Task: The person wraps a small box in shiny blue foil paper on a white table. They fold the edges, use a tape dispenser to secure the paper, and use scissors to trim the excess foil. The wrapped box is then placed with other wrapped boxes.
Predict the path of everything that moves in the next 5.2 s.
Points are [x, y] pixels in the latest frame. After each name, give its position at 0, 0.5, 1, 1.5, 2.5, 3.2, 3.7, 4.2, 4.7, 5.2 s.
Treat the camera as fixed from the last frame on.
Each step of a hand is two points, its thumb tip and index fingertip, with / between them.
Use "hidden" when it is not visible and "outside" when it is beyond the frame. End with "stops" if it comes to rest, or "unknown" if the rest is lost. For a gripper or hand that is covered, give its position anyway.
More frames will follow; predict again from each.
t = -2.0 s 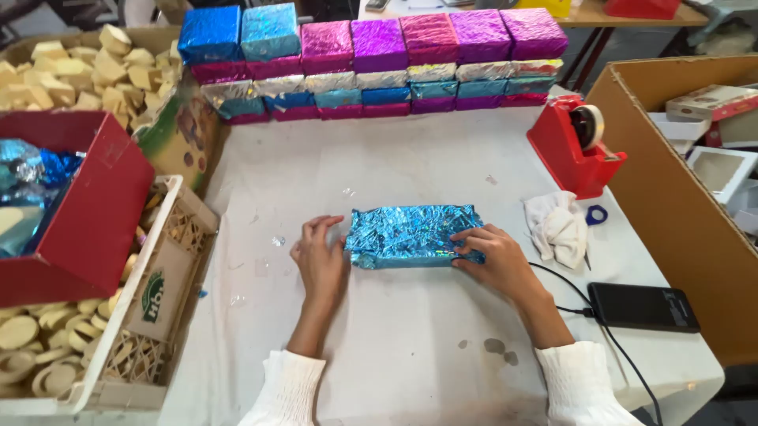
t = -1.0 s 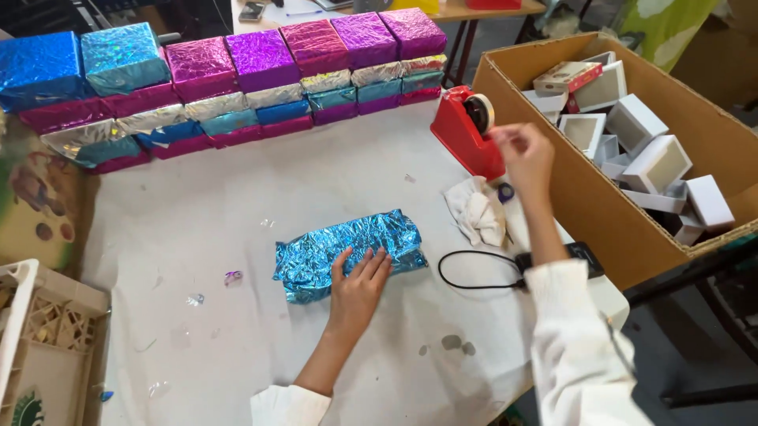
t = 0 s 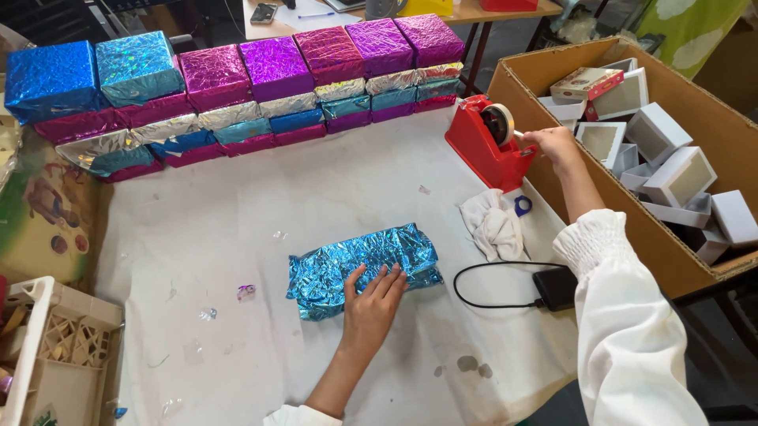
piece of clear tape: [518, 135] [522, 139] [523, 155] [526, 177] [409, 279] [401, 288] [406, 284] [410, 285] [422, 275] [413, 270]
left hand: [403, 287]/[402, 274] [404, 284]/[401, 273] [403, 284]/[402, 272] [400, 281]/[399, 269] [403, 296]/[397, 275] [403, 288]/[397, 282] [414, 292]/[405, 286] [405, 290]/[398, 283] [397, 282]/[383, 260] [389, 293]/[403, 271]
right hand: [526, 135]/[525, 139] [533, 141]/[535, 136] [534, 154]/[547, 148] [527, 182]/[540, 175] [421, 292]/[415, 284] [413, 289]/[420, 272] [421, 289]/[417, 277] [419, 293]/[416, 269] [427, 277]/[428, 275] [422, 269]/[421, 271]

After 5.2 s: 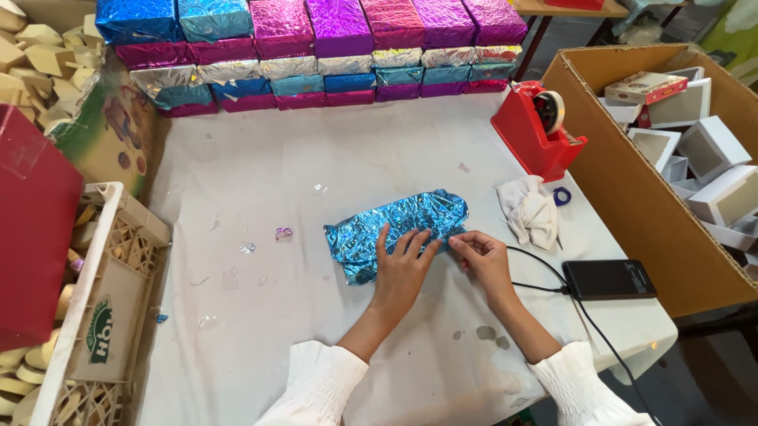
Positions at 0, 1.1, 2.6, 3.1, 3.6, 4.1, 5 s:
left hand: [420, 258]/[437, 239] [450, 265]/[436, 249] [421, 259]/[433, 234] [420, 260]/[433, 234] [420, 258]/[432, 234] [420, 256]/[432, 233] [426, 254]/[438, 225]
right hand: [454, 241]/[453, 243] [454, 258]/[456, 250] [448, 235]/[449, 240] [446, 233]/[450, 239] [445, 233]/[460, 242] [468, 235]/[466, 226] [599, 138]/[600, 134]

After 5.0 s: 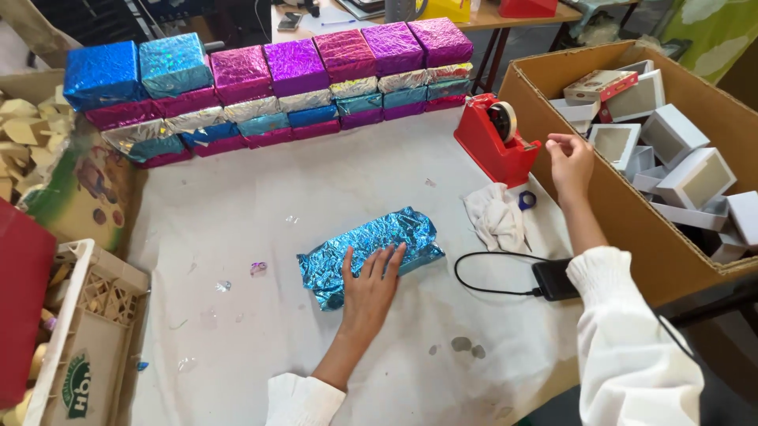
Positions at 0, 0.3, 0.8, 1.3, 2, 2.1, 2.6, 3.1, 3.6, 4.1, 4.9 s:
box wrapped in shiny blue foil: [368, 256] [374, 249] [382, 243] [381, 245] [375, 246] stops
piece of clear tape: hidden hidden [519, 140] [528, 127] [529, 141] [529, 144] [532, 155] [524, 177] [538, 158] [368, 281] [366, 286]
left hand: [396, 273]/[401, 244] [403, 261]/[407, 231] [383, 294]/[370, 267] [373, 296]/[361, 286] [379, 299]/[366, 268] [379, 299]/[366, 269] [378, 299]/[366, 270] [376, 298]/[364, 268] [376, 298]/[363, 269] [360, 283]/[362, 273] [362, 286]/[359, 287]
right hand: [551, 142]/[551, 137] [525, 139]/[530, 139] [525, 142]/[527, 145] [539, 127]/[536, 124] [541, 142]/[566, 134] [539, 146]/[562, 139] [536, 156]/[555, 154] [528, 171]/[544, 165] [544, 153]/[557, 154] [367, 287]/[374, 274] [369, 290]/[375, 276]

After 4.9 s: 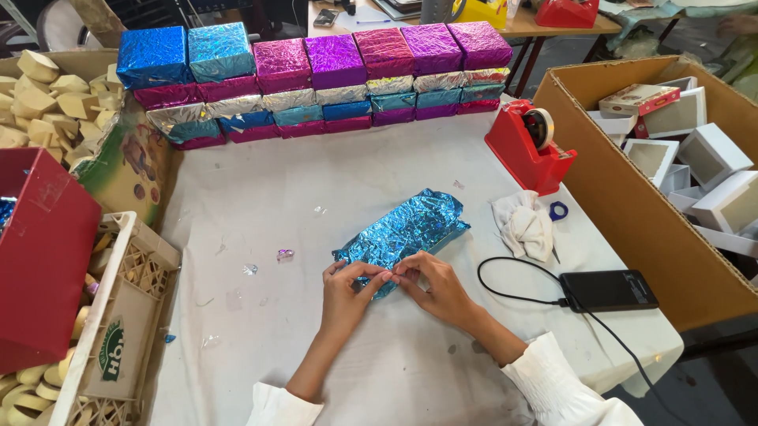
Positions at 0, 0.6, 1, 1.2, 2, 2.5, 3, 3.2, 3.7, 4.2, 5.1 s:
piece of clear tape: [392, 276] [393, 274] [392, 277] [392, 275] [392, 277] [398, 267] [404, 258] [402, 262] [396, 268] [394, 266] hidden
left hand: [388, 275]/[384, 276] [387, 273]/[387, 268] [387, 275]/[381, 273] [388, 275]/[381, 269] [383, 272]/[378, 270] [385, 274]/[380, 255] [388, 284]/[389, 268] [387, 286]/[387, 273] stops
right hand: [394, 280]/[402, 266] [395, 280]/[402, 268] [396, 281]/[400, 270] [394, 279]/[402, 266] [396, 279]/[398, 273] [400, 270]/[404, 269] [409, 258]/[413, 256] [407, 261]/[412, 260] [400, 268]/[404, 267] [402, 264]/[410, 266] [413, 282]/[394, 265]

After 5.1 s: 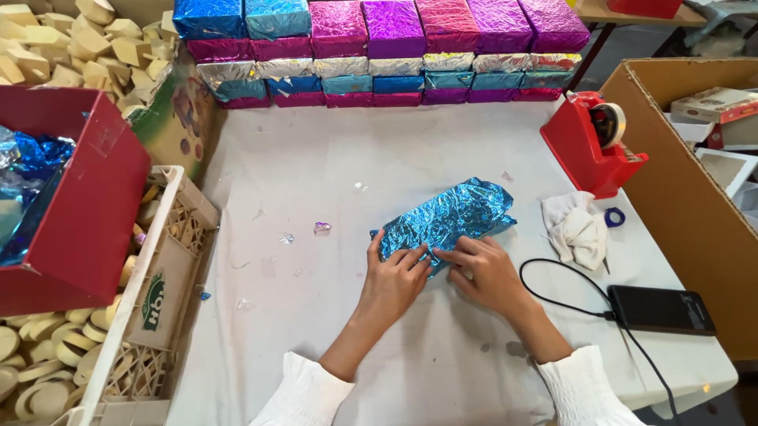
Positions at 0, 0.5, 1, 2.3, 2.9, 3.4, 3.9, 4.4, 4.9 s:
box wrapped in shiny blue foil: [443, 222] [446, 223] [454, 229] [446, 202] [453, 203] stops
left hand: [428, 272]/[426, 261] [428, 268]/[425, 263] [415, 210]/[412, 202] [446, 178]/[430, 145] [429, 183]/[418, 172] [478, 187]/[460, 171] [484, 177]/[443, 171] [458, 166]/[449, 159] [464, 180]/[448, 177]
right hand: [453, 270]/[435, 251] [469, 254]/[453, 250] [494, 228]/[504, 218] [477, 186]/[477, 162] [479, 199]/[479, 153] [478, 203]/[478, 152] [479, 209]/[472, 151] [479, 199]/[484, 146] [488, 173]/[488, 152]

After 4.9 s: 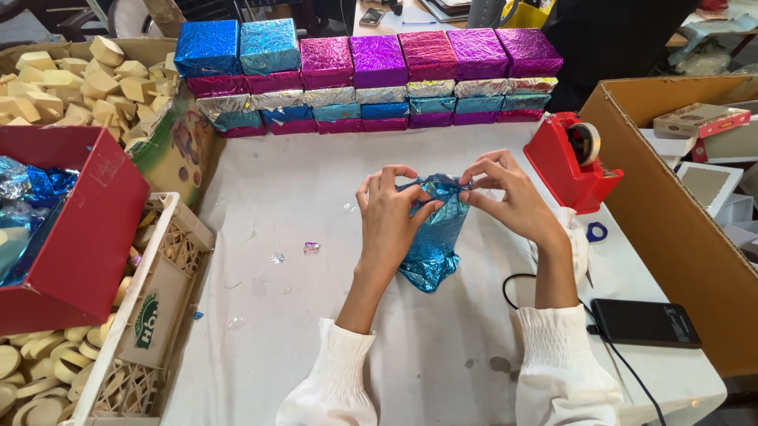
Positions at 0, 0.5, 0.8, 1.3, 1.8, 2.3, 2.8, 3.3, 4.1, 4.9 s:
blue-handled scissors: [592, 245] [592, 245] [592, 245] [592, 245] [592, 245] [592, 245] [588, 231] [494, 204] [481, 221] [578, 142]
left hand: [439, 207]/[425, 204] [444, 214]/[429, 207] [441, 211]/[427, 203] [450, 212]/[441, 197] [454, 212]/[444, 204] [457, 210]/[448, 208] [454, 212]/[447, 209] [455, 212]/[447, 210] [459, 223]/[449, 203] [452, 216]/[451, 201]
right hand: [462, 199]/[462, 180] [453, 207]/[461, 180] [464, 201]/[469, 189] [467, 205]/[468, 191] [465, 203]/[467, 192] [609, 192]/[609, 183] [594, 218]/[595, 207] [536, 203]/[540, 201] [509, 231]/[491, 205] [561, 179]/[571, 145]

